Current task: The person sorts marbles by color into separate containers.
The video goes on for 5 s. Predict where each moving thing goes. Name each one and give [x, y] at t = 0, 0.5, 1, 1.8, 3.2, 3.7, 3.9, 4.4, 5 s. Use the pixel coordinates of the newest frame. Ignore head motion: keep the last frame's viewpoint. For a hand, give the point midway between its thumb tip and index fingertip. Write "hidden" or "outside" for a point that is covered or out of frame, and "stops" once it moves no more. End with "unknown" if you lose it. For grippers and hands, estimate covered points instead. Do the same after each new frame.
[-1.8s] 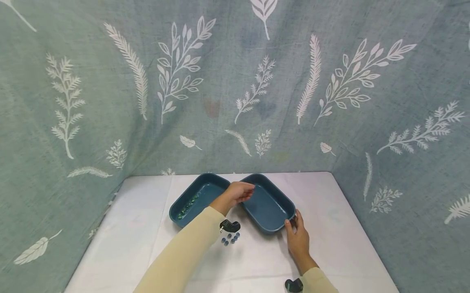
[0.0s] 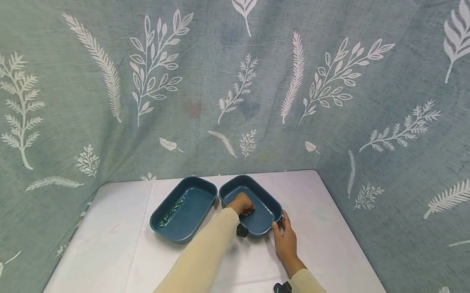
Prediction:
dark blue marble: hidden [253, 213] [244, 236] [244, 236] [244, 236] [244, 236] [244, 236] [244, 236] hidden
left hand: [244, 209] [244, 208] [246, 200] [222, 220] [202, 245] [202, 247] [201, 247] [204, 244] [209, 238]

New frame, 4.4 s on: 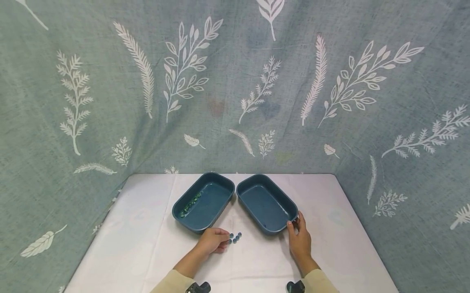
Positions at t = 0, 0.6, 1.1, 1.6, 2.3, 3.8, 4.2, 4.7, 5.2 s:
left hand: [221, 236] [226, 230] [234, 216] [243, 202] [251, 193] [255, 202] [255, 203] [257, 196] [254, 199]

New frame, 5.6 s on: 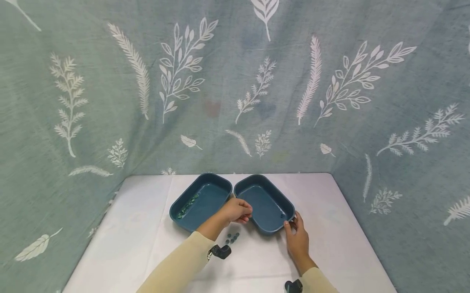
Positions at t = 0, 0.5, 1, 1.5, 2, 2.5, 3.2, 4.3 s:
left hand: [243, 210] [234, 222] [225, 234] [218, 240] [218, 240] [220, 241] [220, 240] [233, 219]

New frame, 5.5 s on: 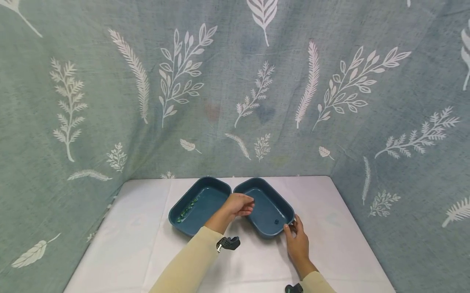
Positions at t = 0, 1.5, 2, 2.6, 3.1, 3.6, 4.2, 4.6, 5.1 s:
left hand: [245, 200] [254, 198] [257, 204] [253, 207] [255, 200] [241, 211] [227, 231] [222, 237] [221, 240]

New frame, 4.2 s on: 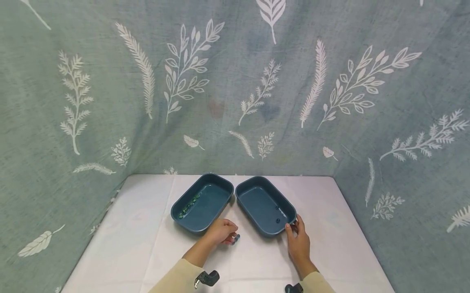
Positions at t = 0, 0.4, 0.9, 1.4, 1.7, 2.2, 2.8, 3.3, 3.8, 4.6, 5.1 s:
left hand: [229, 228] [224, 235] [223, 237] [222, 235] [224, 231] [234, 221] [246, 208] [249, 204] [250, 204] [247, 206] [234, 220]

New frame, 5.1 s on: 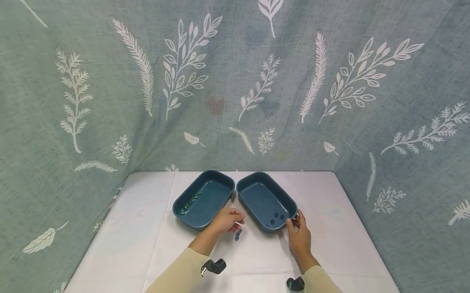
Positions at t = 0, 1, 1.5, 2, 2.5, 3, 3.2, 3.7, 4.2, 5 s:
left hand: [235, 216] [228, 236] [229, 237] [229, 238] [229, 231] [231, 225] [231, 220] [236, 206] [239, 203] [249, 200]

